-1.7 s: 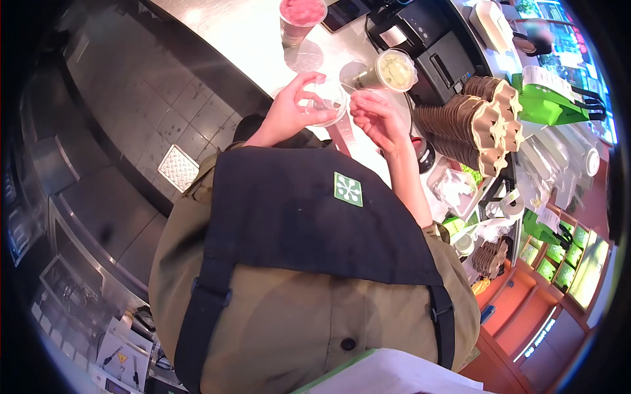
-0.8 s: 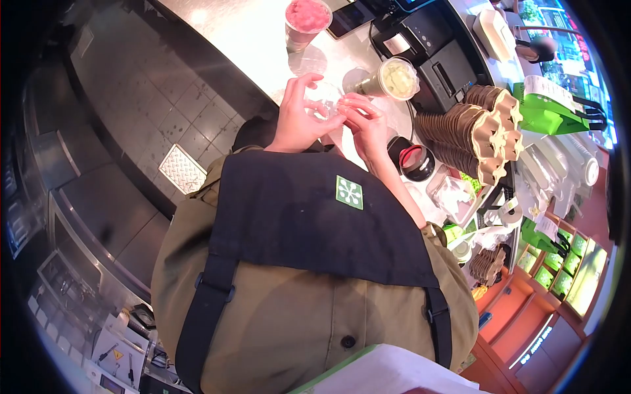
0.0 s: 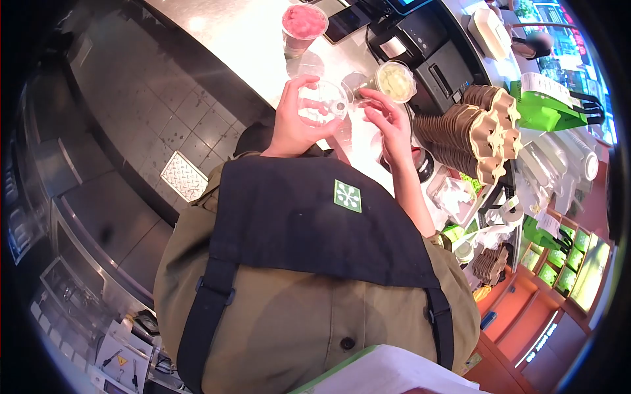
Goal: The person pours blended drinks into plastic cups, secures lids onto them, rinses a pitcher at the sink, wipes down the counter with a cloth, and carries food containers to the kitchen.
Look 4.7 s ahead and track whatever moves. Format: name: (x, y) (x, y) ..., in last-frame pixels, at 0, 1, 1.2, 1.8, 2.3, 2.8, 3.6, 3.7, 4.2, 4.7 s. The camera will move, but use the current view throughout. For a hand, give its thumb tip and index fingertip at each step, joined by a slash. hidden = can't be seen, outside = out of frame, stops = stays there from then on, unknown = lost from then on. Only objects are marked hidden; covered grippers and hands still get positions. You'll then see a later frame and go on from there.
clear dome lid: (323, 102) (311, 70) (312, 72) (306, 87) (298, 75) (296, 19) (310, 21) (310, 22) (314, 23) (343, 2)
cup of pink drink: (303, 28) (303, 28) (303, 28) (303, 28) (303, 28) (303, 28) (308, 22) (308, 21) (311, 26) (344, 22)
left hand: (340, 122)/(319, 80) (284, 61)/(320, 50) (292, 74)/(309, 40) (295, 80)/(306, 57) (279, 68)/(298, 37) (254, 32)/outside (312, 36)/outside (314, 36)/outside (308, 43)/(332, 1) (349, 39)/outside
right hand: (362, 113)/(364, 91) (355, 104)/(357, 99) (351, 97)/(353, 90) (329, 106)/(325, 98) (310, 102)/(318, 52) (306, 43)/(305, 5) (331, 27)/(331, 20) (331, 28)/(329, 22) (338, 59)/(334, 50) (316, 81)/(320, 74)

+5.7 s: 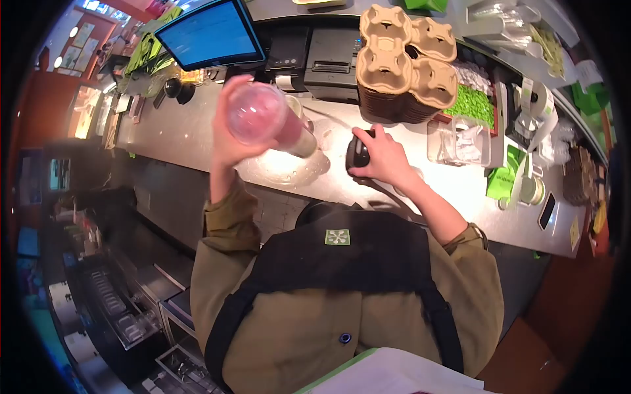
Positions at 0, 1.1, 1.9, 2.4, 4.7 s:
clear dome lid: (255, 113) outside outside hidden hidden
cup of pink drink: (275, 124) outside outside hidden hidden
lidded cup of green drink: (294, 110) (269, 3) outside hidden hidden
left hand: (277, 140)/(243, 75) outside outside (239, 213)/(232, 208) unknown
right hand: (357, 170)/(357, 133) (238, 10)/outside outside (166, 139)/(161, 133) unknown

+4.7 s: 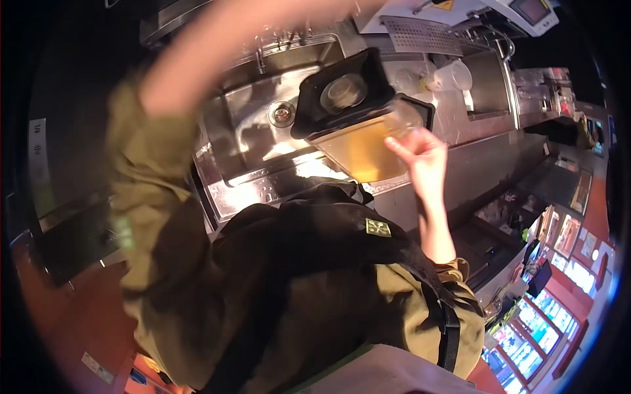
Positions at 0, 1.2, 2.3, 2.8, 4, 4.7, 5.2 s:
clear blender pitcher: hidden (509, 102) (516, 115) (511, 122) (522, 102) (520, 96) (518, 94)
plastic cup for yellow drink: (449, 77) (457, 78) (469, 100) (467, 104) (492, 95) stops

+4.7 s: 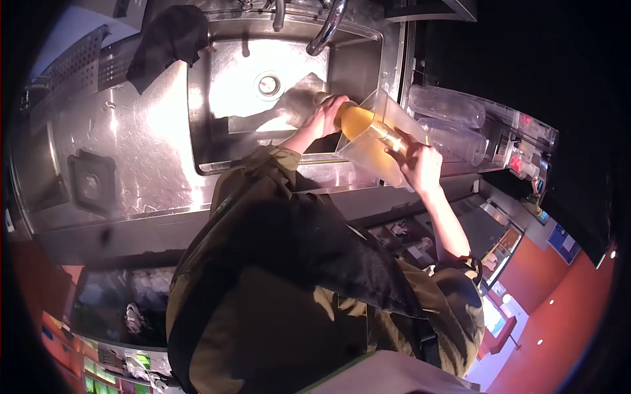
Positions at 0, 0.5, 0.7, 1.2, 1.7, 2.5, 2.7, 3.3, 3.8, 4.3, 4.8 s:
clear blender pitcher: (381, 140) (376, 133) (374, 134) (372, 133) (370, 129) (393, 146) (407, 167) (417, 253) (396, 295) (427, 195) (253, 88)
plastic cup for yellow drink: (340, 112) (336, 111) (336, 111) (337, 112) (336, 113) (343, 115) (348, 120) (353, 162) (336, 179) (293, 183) (133, 222)
left hand: (343, 124)/(347, 97) (340, 122)/(340, 94) (341, 122)/(340, 94) (342, 122)/(340, 94) (342, 125)/(339, 95) (348, 131)/(345, 97) (353, 139)/(351, 103) (355, 191)/(358, 147) (340, 211)/(338, 169) (303, 230)/(259, 183) (144, 224)/(113, 240)
right hand: (388, 154)/(396, 132) (387, 151)/(394, 126) (385, 149)/(394, 124) (384, 148)/(390, 122) (379, 146)/(387, 120) (409, 159)/(421, 143) (427, 180)/(441, 170) (445, 278)/(464, 263) (415, 326)/(450, 301) (470, 246)/(477, 209) (288, 106)/(285, 107)

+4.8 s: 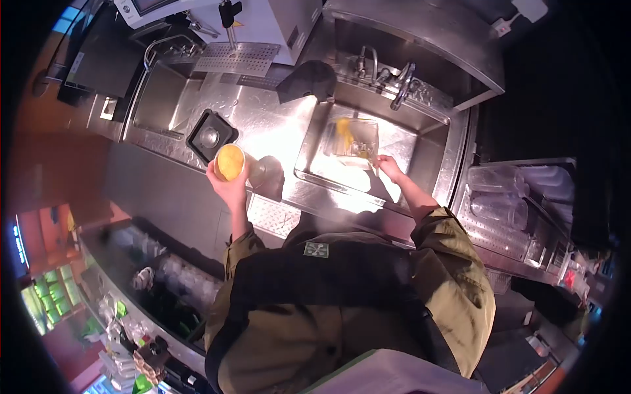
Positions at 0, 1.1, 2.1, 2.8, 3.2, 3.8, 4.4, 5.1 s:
clear blender pitcher: (353, 141) (355, 158) (355, 151) (391, 156) (372, 137) (348, 146) (351, 136) (396, 145)
black square pitcher lid: (211, 137) (211, 137) (211, 137) (211, 137) (211, 137) (211, 137) (185, 132) (359, 145)
left hand: (246, 163)/(216, 158) (212, 176)/(174, 176) (341, 139)/(331, 131) (383, 119)/(385, 128) (364, 120)/(361, 117) (188, 127)/(186, 113) (182, 149)/(177, 144) (344, 132)/(348, 135)
right hand: (374, 163)/(372, 164) (369, 163)/(376, 156) (375, 141)/(379, 136) (425, 154)/(423, 147) (386, 156)/(397, 139) (377, 157)/(373, 148) (372, 135)/(370, 136) (406, 137)/(423, 126)

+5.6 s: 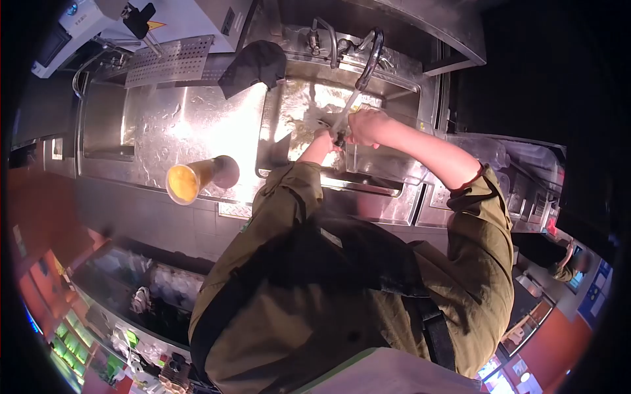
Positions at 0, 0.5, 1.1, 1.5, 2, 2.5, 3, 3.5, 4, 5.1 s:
clear blender pitcher: (363, 123) (431, 166) (477, 13) outside outside outside outside outside hidden hidden
black square pitcher lid: (337, 138) (316, 119) hidden hidden hidden hidden hidden hidden hidden hidden
plastic cup for yellow drink: (193, 179) (193, 179) (193, 179) (193, 179) (193, 179) (188, 176) (152, 275) (170, 300) (137, 286) (188, 382)
dark cleaning cloth: (253, 67) (253, 67) (253, 67) (253, 67) (253, 67) (253, 67) (237, 95) (171, 151) (187, 105) hidden
left hand: (334, 130)/(335, 130) (313, 130)/(308, 126) unknown
right hand: (347, 142)/(367, 136) (424, 140)/(433, 134) (561, 56)/(565, 48) (530, 55)/(541, 57) (376, 56)/(377, 47) (374, 85)/(379, 93) (220, 108)/(222, 83) (157, 174)/(151, 141) (179, 120)/(169, 106) (152, 281)/(153, 275)

